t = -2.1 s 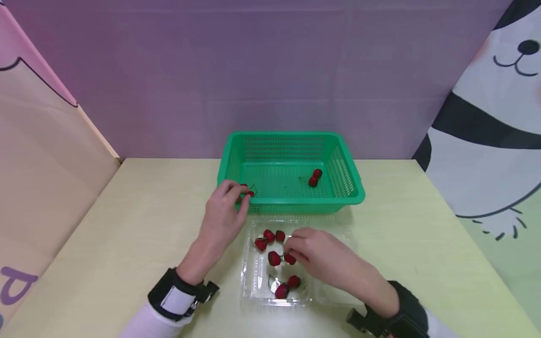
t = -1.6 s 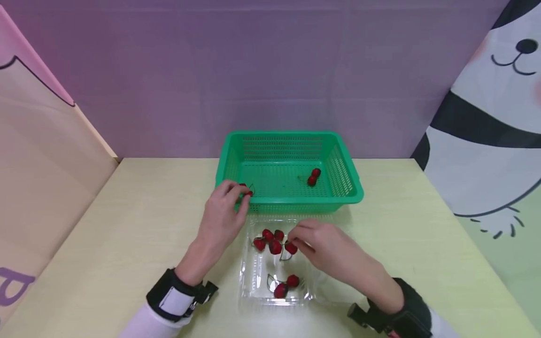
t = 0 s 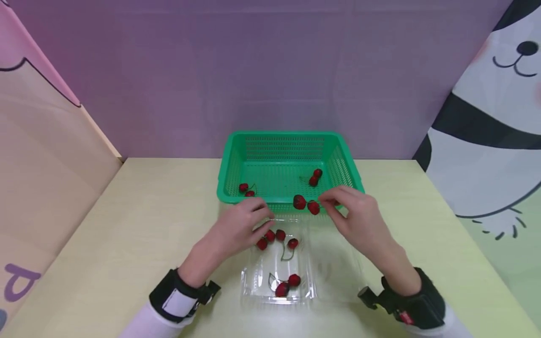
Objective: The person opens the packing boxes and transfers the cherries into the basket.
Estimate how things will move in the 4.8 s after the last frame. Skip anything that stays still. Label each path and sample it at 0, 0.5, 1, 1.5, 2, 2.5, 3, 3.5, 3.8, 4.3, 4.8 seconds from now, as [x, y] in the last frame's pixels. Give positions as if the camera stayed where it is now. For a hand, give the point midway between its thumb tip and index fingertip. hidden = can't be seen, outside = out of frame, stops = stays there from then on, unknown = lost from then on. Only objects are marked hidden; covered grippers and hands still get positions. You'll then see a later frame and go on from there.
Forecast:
pair of red cherries: [306, 205] [322, 193] [328, 189] [330, 189] [332, 192] [333, 193] hidden hidden hidden hidden hidden
left hand: [275, 222] [274, 232] [271, 237] [269, 240] [267, 242] [262, 242] [258, 242] [263, 238] [265, 235] [268, 232] [270, 229]
right hand: [323, 204] [338, 190] [342, 186] [343, 186] [342, 191] stops

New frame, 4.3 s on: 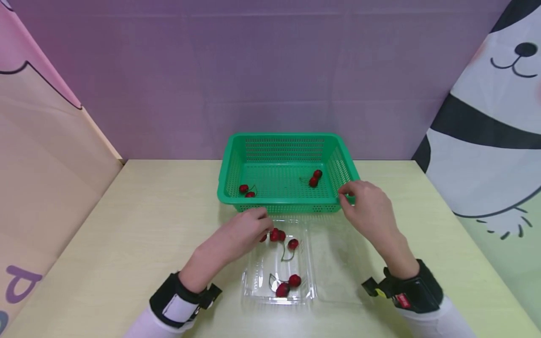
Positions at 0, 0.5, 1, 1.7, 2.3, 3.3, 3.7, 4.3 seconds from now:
pair of red cherries: [270, 237] [271, 235] [274, 226] [273, 215] [272, 206] [258, 192] [253, 189] [253, 191]
left hand: [268, 232] [270, 230] [274, 222] [271, 214] [267, 206] [251, 192] stops
right hand: [342, 194] [341, 195] [335, 198] [318, 221] [303, 241] [291, 278] [293, 287] [293, 289]

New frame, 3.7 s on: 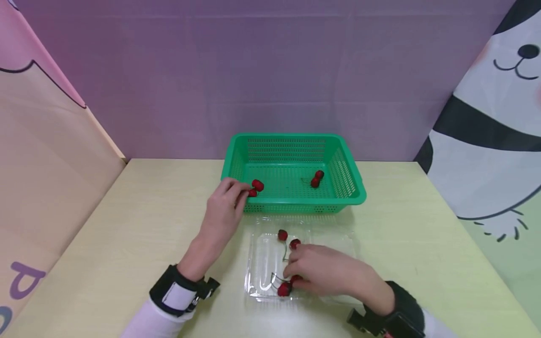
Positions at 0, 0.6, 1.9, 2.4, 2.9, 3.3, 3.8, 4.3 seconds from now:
pair of red cherries: [289, 285] [290, 286] [287, 283] [284, 277] [285, 261] [292, 238] [300, 221] [305, 210]
left hand: [250, 191] [251, 191] [254, 195] [255, 196] [260, 199] [264, 201] [266, 202] [271, 207]
right hand: [295, 287] [294, 289] [291, 280] [287, 272] [289, 258] [296, 239] [304, 220] [308, 211]

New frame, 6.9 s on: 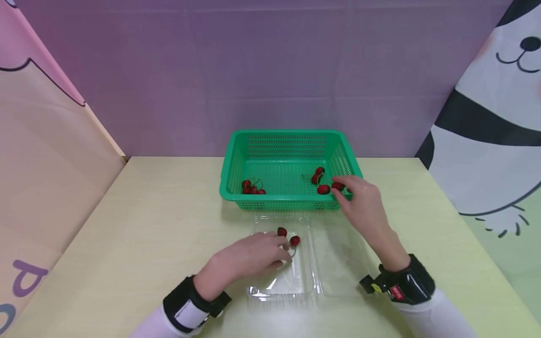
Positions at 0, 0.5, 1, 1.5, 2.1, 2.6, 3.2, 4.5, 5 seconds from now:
pair of red cherries: [288, 237] [288, 237] [284, 238] [280, 236] [284, 233] [279, 236] [280, 239] hidden [283, 254]
clear plastic clamshell box: [301, 259] [301, 259] [299, 259] [298, 261] [298, 261] [298, 264] [296, 269] stops
left hand: [285, 265] [282, 266] [279, 267] [281, 266] [285, 264] [282, 265] [279, 265] [281, 258] [285, 254]

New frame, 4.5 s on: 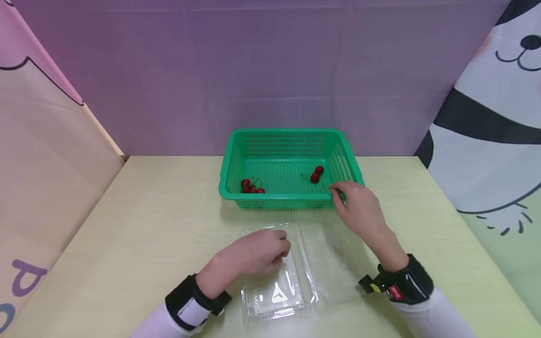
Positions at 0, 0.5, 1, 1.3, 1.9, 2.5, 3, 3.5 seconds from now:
pair of red cherries: hidden [284, 252] [280, 247] [283, 240] [282, 215] [259, 187] [252, 185] [252, 187]
left hand: [282, 257] [285, 253] [287, 245] [289, 236] [283, 215] [256, 185] [249, 183] [249, 187]

